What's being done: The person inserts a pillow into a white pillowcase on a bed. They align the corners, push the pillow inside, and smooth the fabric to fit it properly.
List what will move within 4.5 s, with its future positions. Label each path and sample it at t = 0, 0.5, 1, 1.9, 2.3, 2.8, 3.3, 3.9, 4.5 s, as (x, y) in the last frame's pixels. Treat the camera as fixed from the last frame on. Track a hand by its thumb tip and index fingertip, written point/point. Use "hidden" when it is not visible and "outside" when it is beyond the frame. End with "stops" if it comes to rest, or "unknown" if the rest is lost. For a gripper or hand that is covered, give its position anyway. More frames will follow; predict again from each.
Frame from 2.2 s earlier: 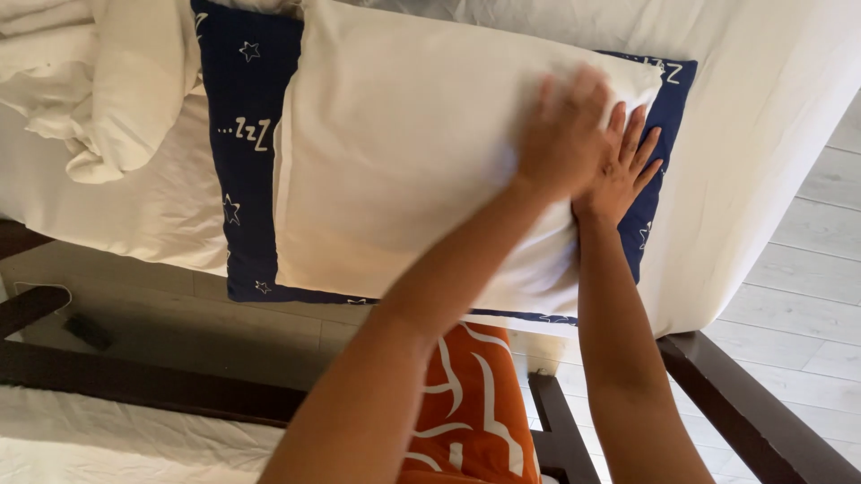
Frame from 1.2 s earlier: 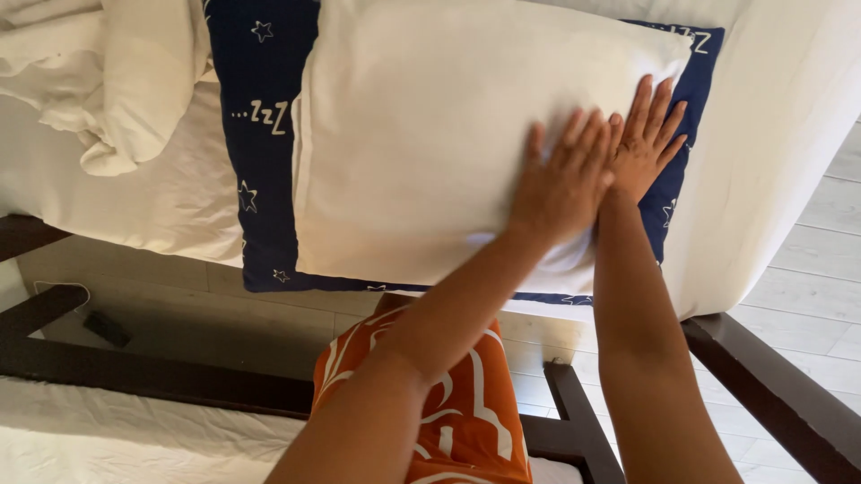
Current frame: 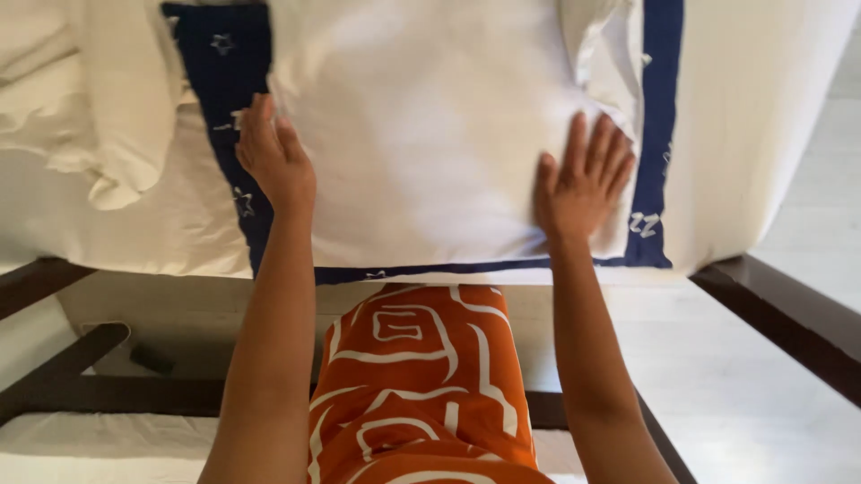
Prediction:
white pillowcase: (455, 114) (452, 130) (458, 133) (441, 148) (448, 136) (450, 143) outside (452, 149) (450, 148)
right hand: (540, 155)/(576, 116) (591, 57)/(619, 12) (590, 27)/outside (526, 77)/(556, 26) (580, 124)/(632, 91) (641, 78)/(625, 87) outside (612, 175)/(627, 177) (617, 125)/(622, 109)

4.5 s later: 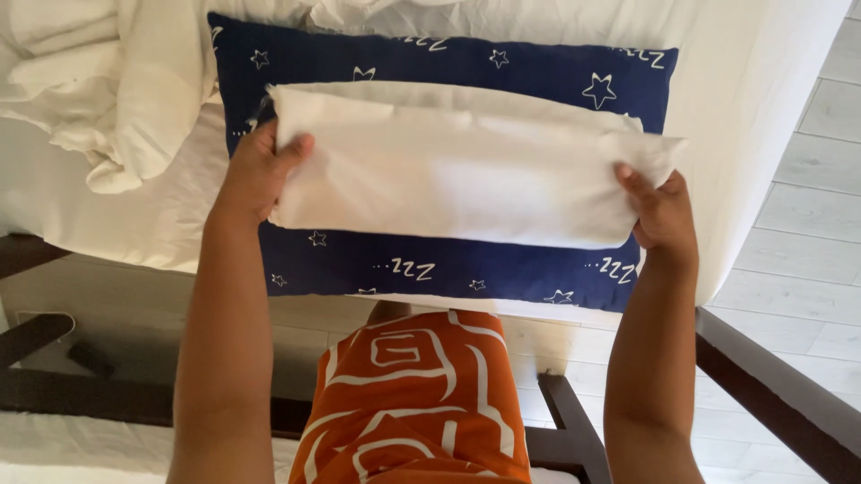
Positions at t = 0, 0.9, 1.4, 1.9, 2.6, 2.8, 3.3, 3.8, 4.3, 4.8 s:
white pillowcase: (460, 164) (453, 155) (466, 158) (452, 154) (453, 155) (448, 155) (449, 153) (453, 152) (444, 150) (437, 159)
left hand: (312, 135)/(314, 131) (583, 181)/(586, 133) (338, 112)/(320, 78) (329, 109)/(312, 73) (326, 112)/(308, 78) (326, 112)/(308, 76) (323, 111)/(304, 75) (323, 110)/(304, 77) (322, 112)/(305, 78) (576, 166)/(565, 124)
right hand: (614, 164)/(618, 151) (632, 115)/(624, 153) (598, 123)/(616, 139) (430, 152)/(435, 101) (630, 140)/(633, 105) (454, 186)/(435, 144) (567, 130)/(597, 96) (594, 124)/(617, 116) (483, 150)/(494, 105) (567, 135)/(598, 103)

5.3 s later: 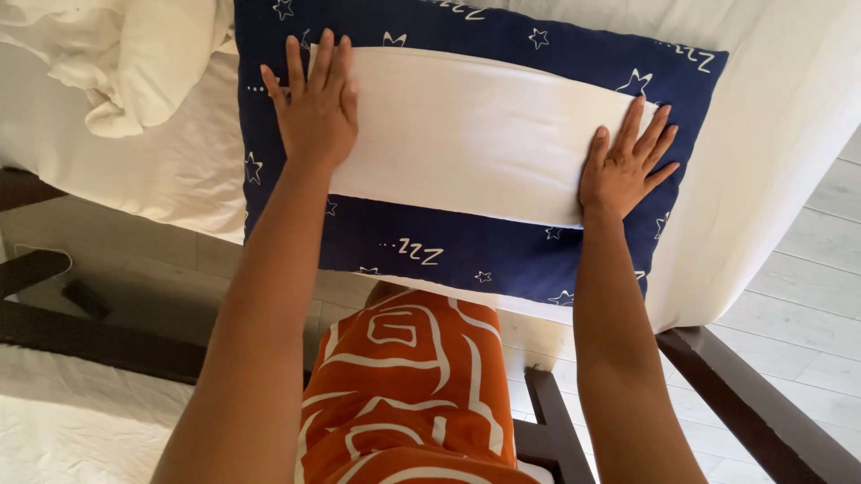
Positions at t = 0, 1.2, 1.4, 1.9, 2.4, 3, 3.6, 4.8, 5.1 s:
white pillowcase: (471, 137) (473, 163) (469, 173) (438, 159) (445, 151) (434, 158) (445, 152) (451, 90) (440, 127)
left hand: (356, 83)/(347, 40) (315, 213)/(327, 211) (394, 210)/(409, 187) (560, 212)/(577, 167) (319, 104)/(297, 61) (431, 145)/(426, 94) (362, 115)/(348, 73) (241, 120)/(251, 115) (317, 163)/(325, 139)
right hand: (602, 129)/(640, 99) (634, 259)/(620, 250) (636, 236)/(641, 217) (587, 160)/(598, 128) (569, 161)/(601, 132) (558, 166)/(590, 136) (396, 141)/(409, 98) (659, 185)/(666, 193) (544, 217)/(559, 213)

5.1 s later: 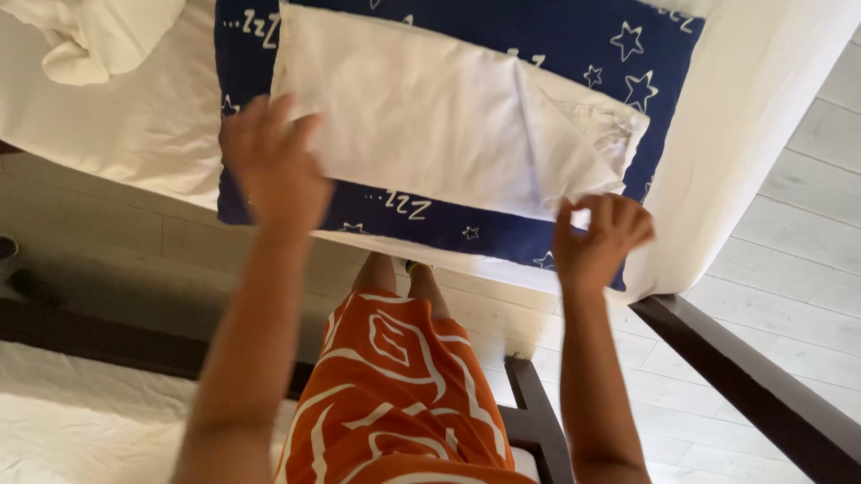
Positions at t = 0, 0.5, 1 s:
left hand: (314, 153)/(323, 127) (461, 139)/(471, 116) (422, 90)/(427, 41)
right hand: (545, 212)/(560, 208) (565, 162)/(591, 142) (547, 134)/(586, 103)

